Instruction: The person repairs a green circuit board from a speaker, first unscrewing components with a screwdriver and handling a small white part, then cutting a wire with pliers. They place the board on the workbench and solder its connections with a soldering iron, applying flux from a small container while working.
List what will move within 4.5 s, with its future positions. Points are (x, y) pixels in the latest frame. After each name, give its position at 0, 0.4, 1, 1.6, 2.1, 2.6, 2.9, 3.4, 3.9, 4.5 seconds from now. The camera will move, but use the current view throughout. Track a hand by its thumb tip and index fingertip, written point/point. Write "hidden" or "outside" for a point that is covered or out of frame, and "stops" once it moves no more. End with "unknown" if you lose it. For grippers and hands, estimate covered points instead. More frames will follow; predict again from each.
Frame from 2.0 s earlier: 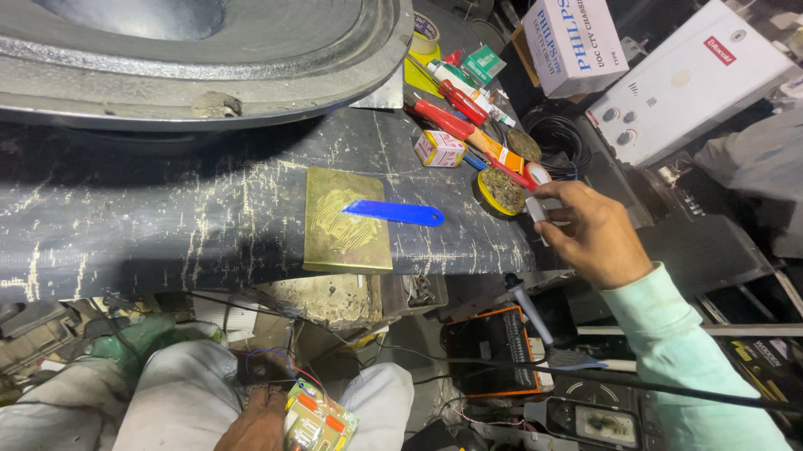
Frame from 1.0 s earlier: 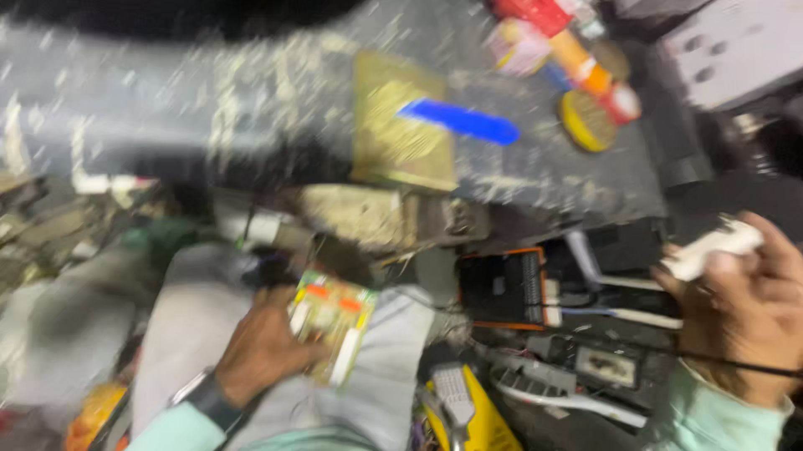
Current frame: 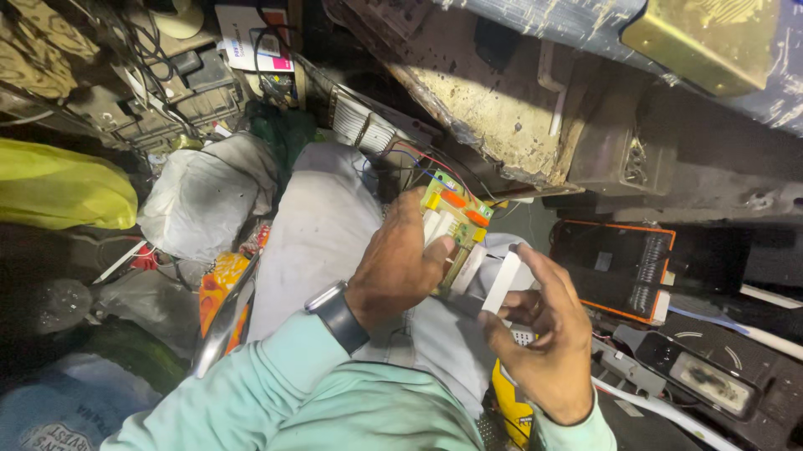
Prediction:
green circuit board: (454, 234) (461, 235) (464, 236) (460, 239) (458, 243) (467, 242) (468, 241) (445, 242) (432, 218) (441, 214)
white ceramic resistor: (501, 283) (488, 262) (486, 258) (479, 261) (475, 265) (488, 266) (484, 283) (454, 282) hidden hidden
left hand: (445, 239)/(421, 185) (452, 242)/(431, 190) (460, 240)/(445, 190) (459, 237)/(446, 196) (462, 235)/(447, 196) (467, 237)/(451, 189) (460, 240)/(455, 191) (437, 235)/(429, 182) (450, 288)/(470, 237) (428, 277)/(459, 235)
right hand: (486, 321)/(521, 248) (479, 290)/(501, 229) (476, 287)/(492, 225) (470, 291)/(484, 230) (468, 297)/(484, 236) (478, 301)/(513, 227) (531, 272)/(522, 236) (502, 247)/(481, 226) (500, 238)/(484, 214) (509, 243)/(493, 217)

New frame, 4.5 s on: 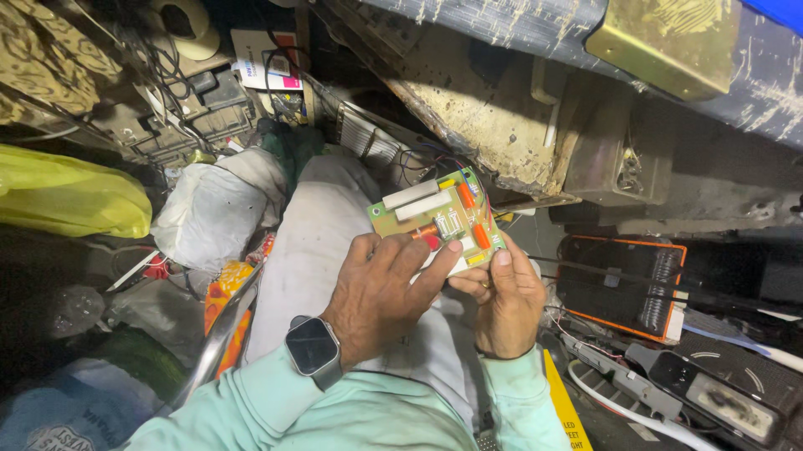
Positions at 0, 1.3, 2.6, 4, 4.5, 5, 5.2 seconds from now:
green circuit board: (438, 223) (427, 219) (420, 298) (421, 267) (412, 264) (404, 269) (378, 255)
red-handled pliers: hidden hidden hidden outside (761, 185) (688, 347) (669, 389)
left hand: (424, 284)/(453, 242) (424, 275)/(450, 233) (418, 276)/(414, 275) (401, 270)/(394, 274) (406, 265)/(398, 269) (392, 249)/(394, 249) (377, 246)/(356, 243)
right hand: (506, 252)/(491, 227) (494, 253)/(481, 229) (462, 271)/(453, 258) outside outside (745, 274)/outside (628, 417)/(636, 364)

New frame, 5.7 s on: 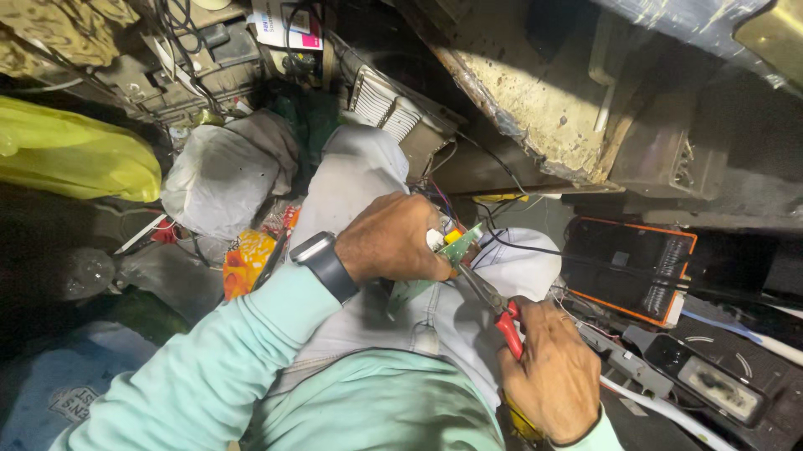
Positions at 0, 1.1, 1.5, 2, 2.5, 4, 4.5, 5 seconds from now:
green circuit board: (439, 261) (459, 250) (462, 251) (461, 251) (460, 255) (448, 251) (460, 239) (459, 238)
red-handled pliers: (501, 314) (495, 311) (498, 314) (494, 316) (499, 319) (515, 326) (496, 323) (489, 318)
left hand: (445, 271)/(422, 253) (445, 272)/(431, 255) (445, 275)/(430, 255) (447, 274)/(431, 255) (445, 281)/(445, 253) (453, 255)/(438, 247) (463, 255)/(435, 243) (461, 257)/(431, 243)
right hand: (507, 351)/(522, 312) (502, 345)/(514, 299) (504, 347)/(514, 301) (503, 349)/(512, 317) (502, 350)/(510, 334) (510, 371)/(502, 330) (504, 354)/(512, 305) (501, 347)/(510, 305)

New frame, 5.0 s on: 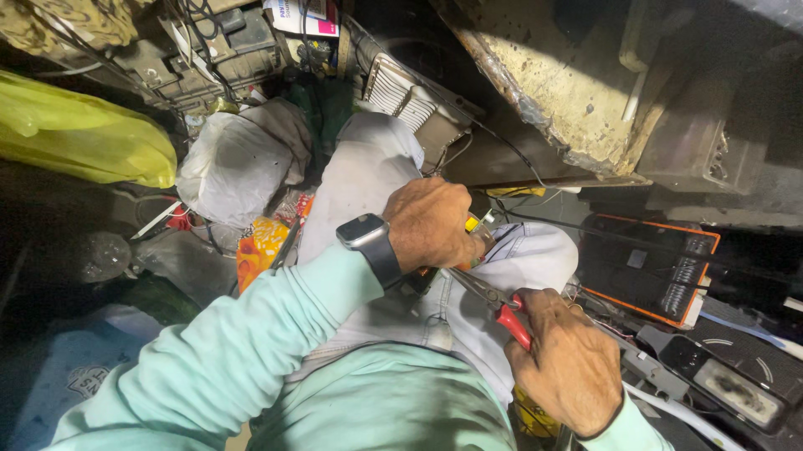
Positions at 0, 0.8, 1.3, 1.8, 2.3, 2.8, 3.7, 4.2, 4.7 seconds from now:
green circuit board: (476, 229) (478, 228) (478, 230) (478, 243) (482, 252) (480, 244) (429, 255) (428, 263) (435, 258)
red-handled pliers: (504, 312) (508, 312) (508, 316) (504, 332) (501, 349) (499, 340) (605, 116) (612, 116) (612, 116)
left hand: (478, 249)/(446, 234) (479, 241)/(450, 233) (475, 246)/(447, 233) (471, 260)/(457, 254) (475, 273)/(460, 258) (471, 262)/(455, 252) (441, 219)/(420, 236) (435, 237)/(428, 232) (438, 222)/(437, 222)
right hand: (516, 342)/(526, 300) (517, 343)/(527, 303) (517, 338)/(527, 310) (486, 358)/(511, 351) (495, 386)/(501, 382) (501, 382)/(493, 377) (567, 143)/(629, 100) (557, 242)/(541, 242) (496, 253)/(478, 244)

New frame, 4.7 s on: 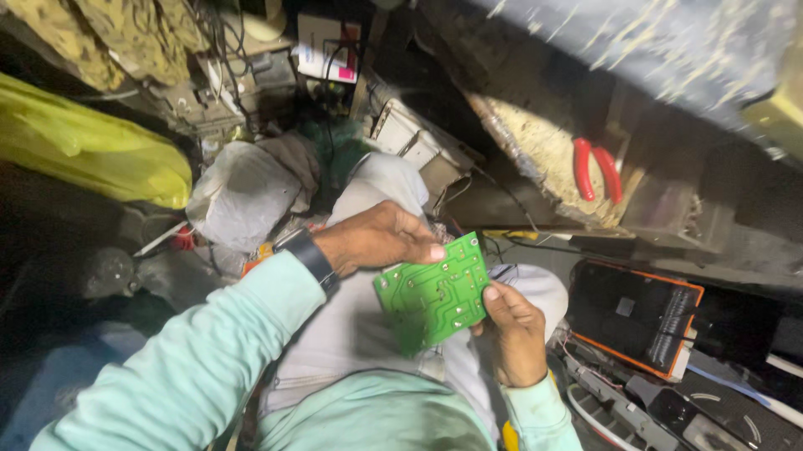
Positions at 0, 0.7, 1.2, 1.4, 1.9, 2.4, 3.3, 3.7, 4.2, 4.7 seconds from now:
green circuit board: (434, 292) (663, 243) (705, 158) outside outside outside outside outside outside outside
left hand: (440, 258)/(438, 258) (703, 166)/(654, 160) (772, 41)/(701, 66) outside/(764, 69) outside outside (761, 103)/(725, 9) (745, 125)/(746, 11) (797, 125)/outside unknown
right hand: (492, 292)/(475, 282) (780, 333)/(727, 323) (719, 157)/outside (781, 178)/outside outside (792, 195)/outside outside outside outside outside

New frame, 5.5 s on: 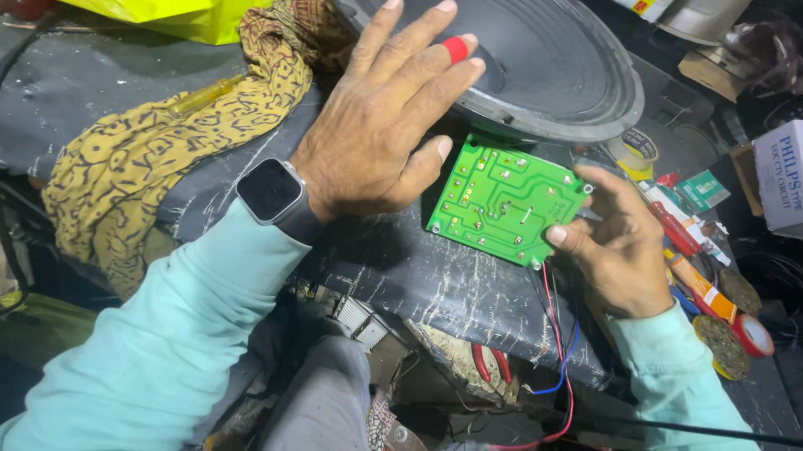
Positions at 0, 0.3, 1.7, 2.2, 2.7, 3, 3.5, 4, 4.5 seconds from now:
large grey speaker driver: (489, 60) (485, 67) (470, 65) stops
small solder wire box: hidden hidden (545, 304) (536, 304) (521, 316) (488, 279) (420, 203) (645, 270) hidden
left hand: (437, 149)/(467, 71) (439, 147)/(453, 76) (544, 371)/(568, 258) (538, 351)/(557, 269) (543, 335)/(538, 289) (499, 324)/(497, 307) (469, 234)/(466, 222) (642, 307)/(684, 286) (733, 299)/(723, 289)
right hand: (551, 234)/(576, 170) (551, 236)/(583, 165) (548, 347)/(573, 280) (565, 320)/(568, 300) (576, 321)/(575, 323) (590, 334)/(587, 322) outside/(742, 430) outside outside

